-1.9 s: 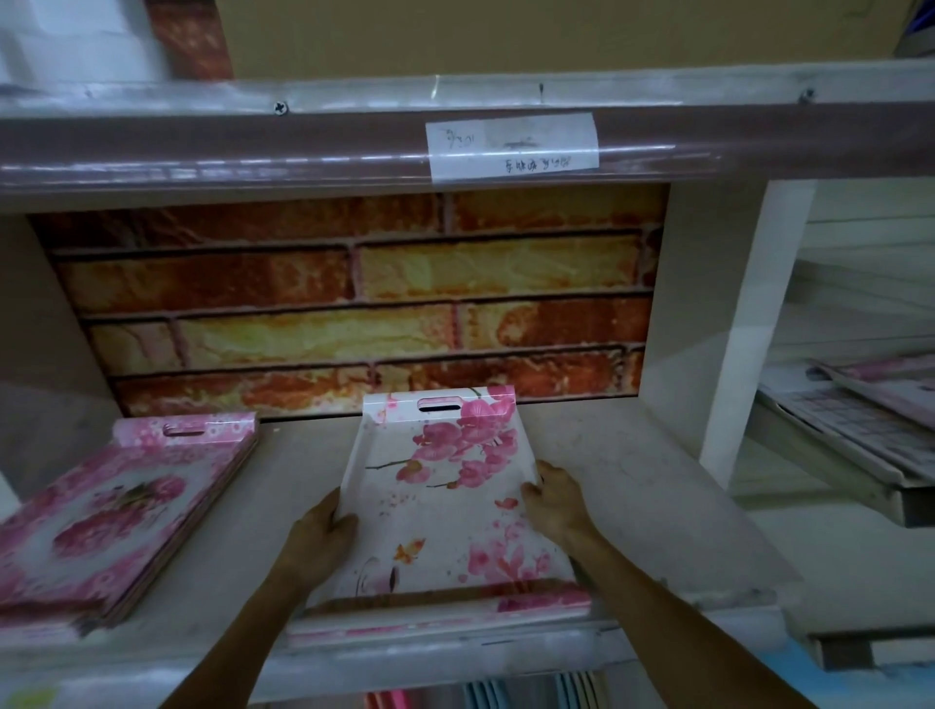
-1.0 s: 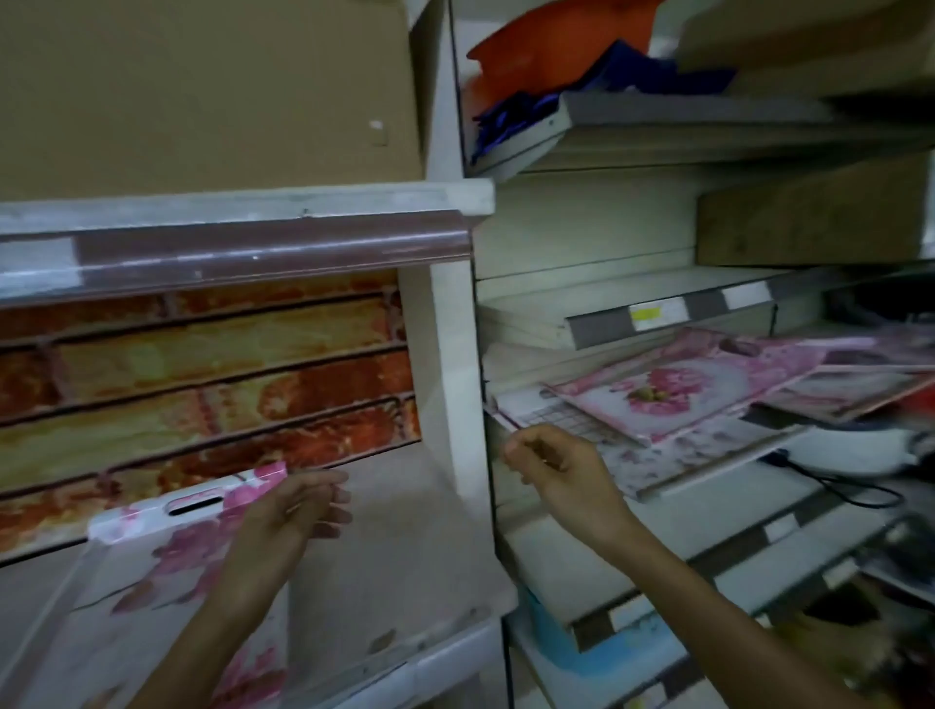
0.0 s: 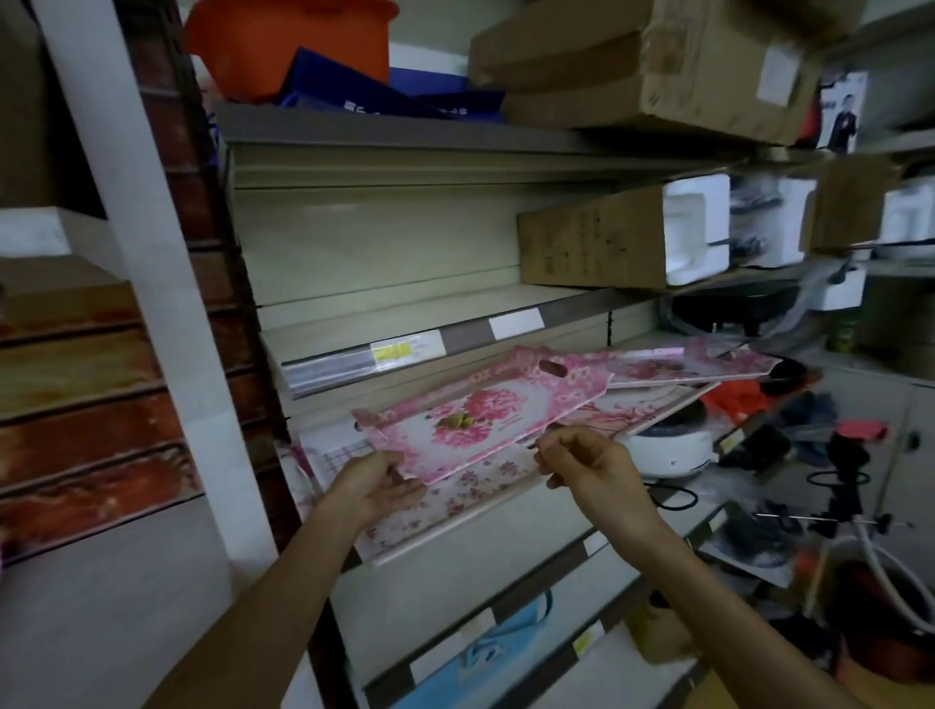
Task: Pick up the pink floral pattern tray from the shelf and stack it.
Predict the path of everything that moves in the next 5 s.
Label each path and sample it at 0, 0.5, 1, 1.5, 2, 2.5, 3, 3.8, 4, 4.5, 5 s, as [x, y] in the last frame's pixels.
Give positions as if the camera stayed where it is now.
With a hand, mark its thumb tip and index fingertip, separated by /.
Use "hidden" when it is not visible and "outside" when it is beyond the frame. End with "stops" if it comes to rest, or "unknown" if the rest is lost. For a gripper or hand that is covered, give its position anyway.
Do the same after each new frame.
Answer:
pink peony floral tray: [482, 415] [489, 402] [534, 413] [603, 468] [591, 509] [448, 563] outside outside outside outside outside
left hand: [411, 464]/[412, 463] [419, 429]/[409, 424] [443, 446]/[451, 447] [436, 468]/[428, 464] [485, 526]/[495, 512] outside outside outside outside outside outside
right hand: [548, 447]/[539, 454] [531, 408]/[533, 414] [574, 412]/[563, 404] [732, 462]/[689, 462] [762, 496]/[707, 499] [569, 568]/[526, 557] outside outside outside outside outside

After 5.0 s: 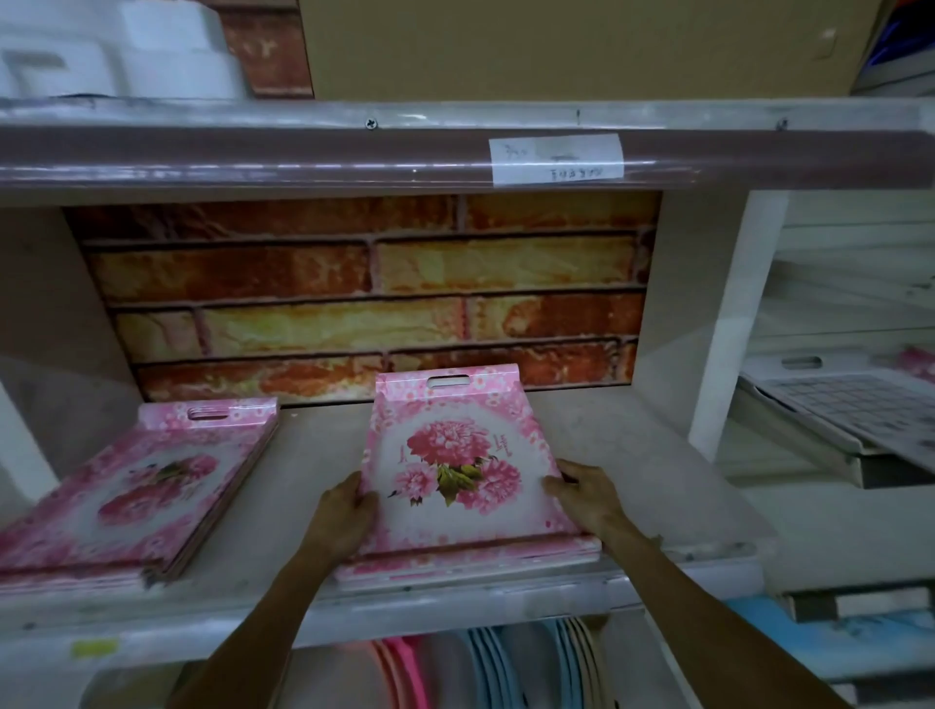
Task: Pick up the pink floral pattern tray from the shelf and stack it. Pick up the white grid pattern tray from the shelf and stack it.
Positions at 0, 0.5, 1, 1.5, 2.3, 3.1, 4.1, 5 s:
pink peony floral tray: [456, 468] [459, 476] [439, 458] [439, 458] [439, 458] [439, 458] [439, 458] hidden
white grid and flower pattern tray: [862, 406] [862, 406] [862, 406] [862, 406] [912, 423] outside [833, 610] [465, 410]
left hand: [370, 493]/[374, 487] [377, 485]/[367, 468] [583, 436]/[598, 431] outside outside outside [757, 698]/[782, 695] [366, 437]/[373, 452]
right hand: [547, 482]/[546, 468] [558, 478]/[557, 473] [829, 418]/[808, 412] outside outside outside outside [583, 458]/[582, 436]

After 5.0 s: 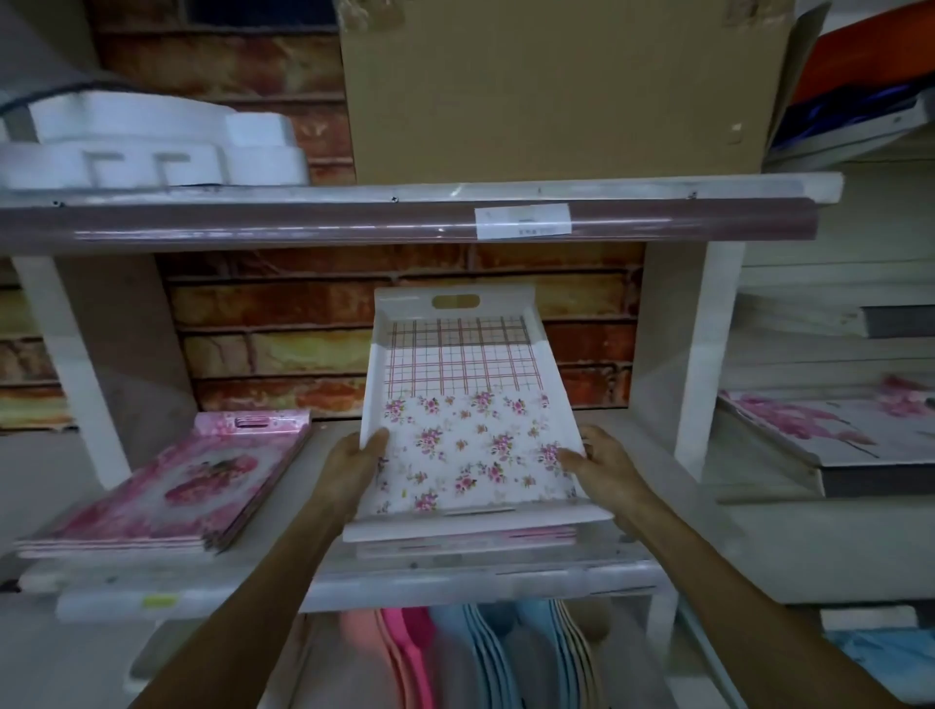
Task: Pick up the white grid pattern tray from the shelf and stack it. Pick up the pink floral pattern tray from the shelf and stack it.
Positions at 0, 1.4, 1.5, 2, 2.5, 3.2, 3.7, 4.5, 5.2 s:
white grid and flower pattern tray: [465, 414] [459, 469] [461, 472] [440, 461] stops
left hand: [384, 429]/[389, 444] [390, 487]/[385, 483] [389, 488]/[382, 476] [584, 437]/[603, 438] outside outside outside outside outside
right hand: [560, 454]/[561, 437] [553, 487]/[542, 491] [570, 479]/[559, 478] [847, 397]/[839, 400] outside outside outside outside outside

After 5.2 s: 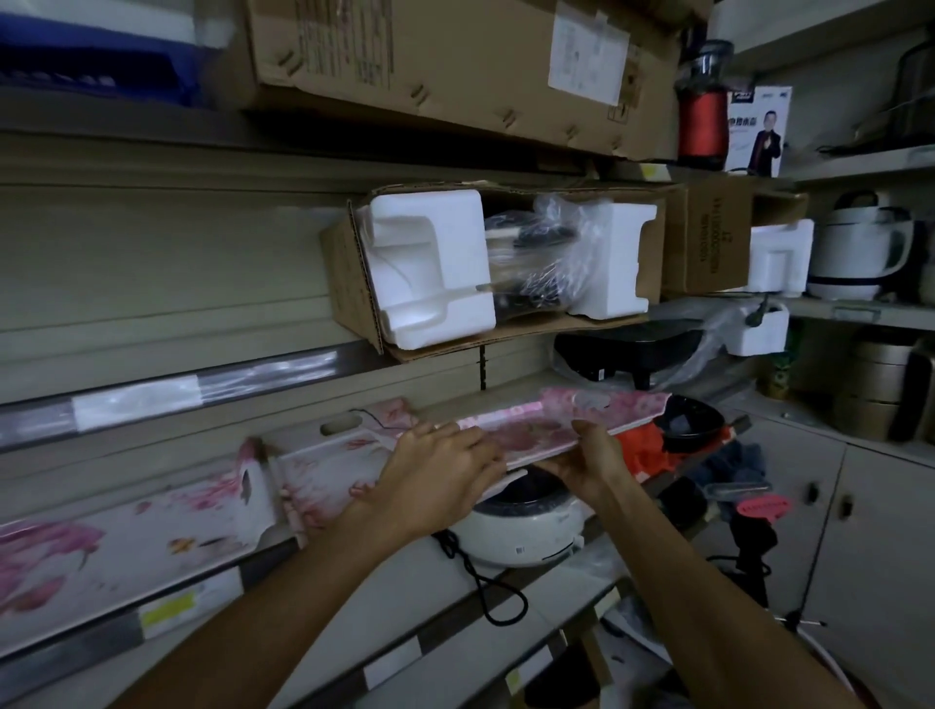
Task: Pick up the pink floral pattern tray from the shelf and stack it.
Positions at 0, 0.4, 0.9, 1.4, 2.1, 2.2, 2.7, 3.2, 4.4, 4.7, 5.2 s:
pink peony floral tray: [533, 428] [508, 463] [418, 547] [216, 643] outside outside hidden hidden outside outside outside
left hand: [507, 464]/[498, 460] [420, 452]/[432, 462] [288, 539]/[285, 549] outside unknown
right hand: [564, 429]/[552, 427] [589, 437]/[571, 440] [517, 478]/[496, 486] [329, 522]/[316, 539] outside outside unknown

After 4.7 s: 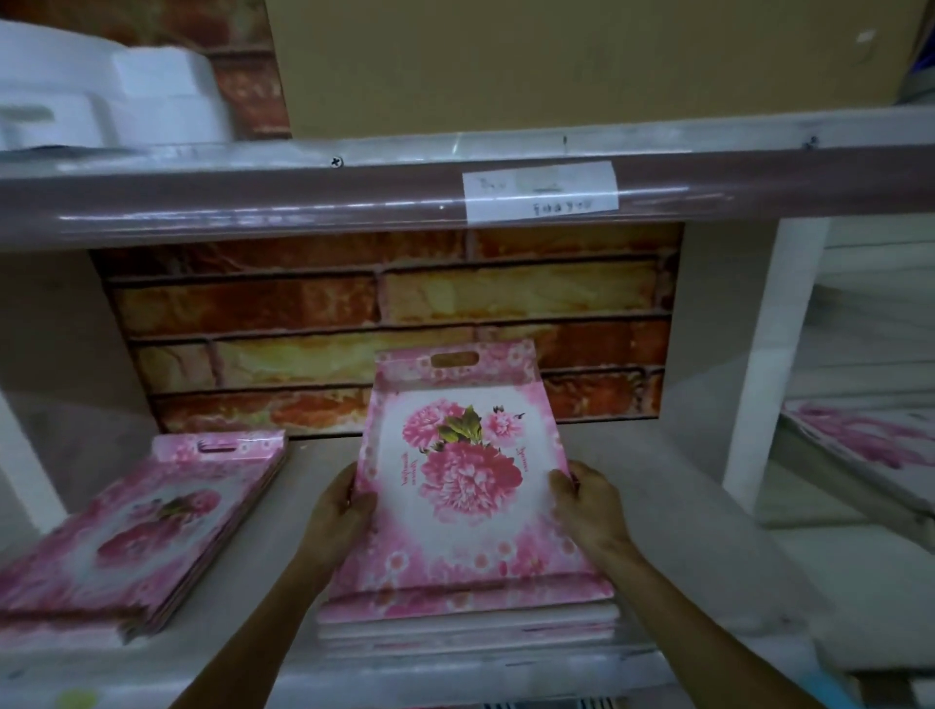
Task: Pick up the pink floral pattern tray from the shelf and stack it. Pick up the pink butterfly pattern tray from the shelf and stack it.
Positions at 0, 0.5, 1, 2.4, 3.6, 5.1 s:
pink peony floral tray: [462, 475] [468, 507] [472, 513] [520, 451] stops
white tray with pink orchids and butterfly: [874, 439] [874, 439] [874, 439] [874, 439] outside outside
left hand: [376, 494]/[378, 468] [382, 510]/[385, 488] [381, 516]/[383, 498] outside outside outside
right hand: [558, 473]/[552, 490] [563, 504]/[553, 516] [559, 512]/[550, 513] outside outside outside

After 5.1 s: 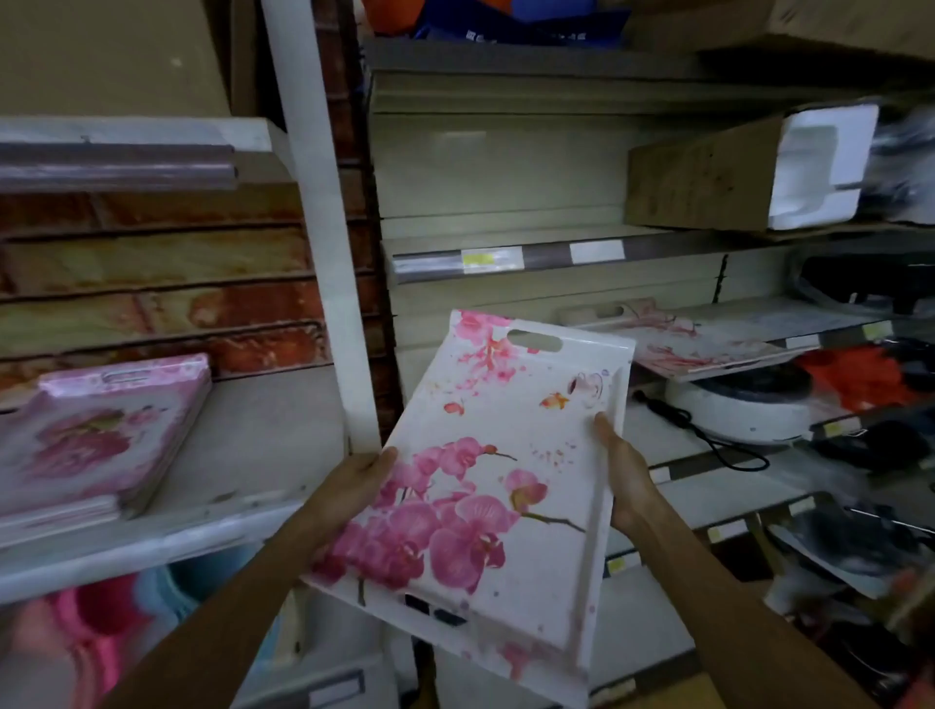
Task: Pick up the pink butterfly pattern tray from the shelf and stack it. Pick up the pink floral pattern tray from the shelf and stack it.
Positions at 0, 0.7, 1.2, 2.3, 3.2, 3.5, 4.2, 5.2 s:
white tray with pink orchids and butterfly: [489, 482] [212, 561] outside outside [24, 451] [23, 450] outside hidden
left hand: [398, 445]/[406, 476] [67, 553]/[85, 607] outside outside outside outside [4, 396]/[20, 390] [555, 400]/[567, 397]
right hand: [592, 417]/[565, 429] [352, 434]/[337, 453] [124, 472]/[126, 468] [122, 400]/[120, 388] [147, 437]/[158, 439] [134, 437]/[161, 435] [177, 371]/[177, 371] [714, 364]/[700, 367]

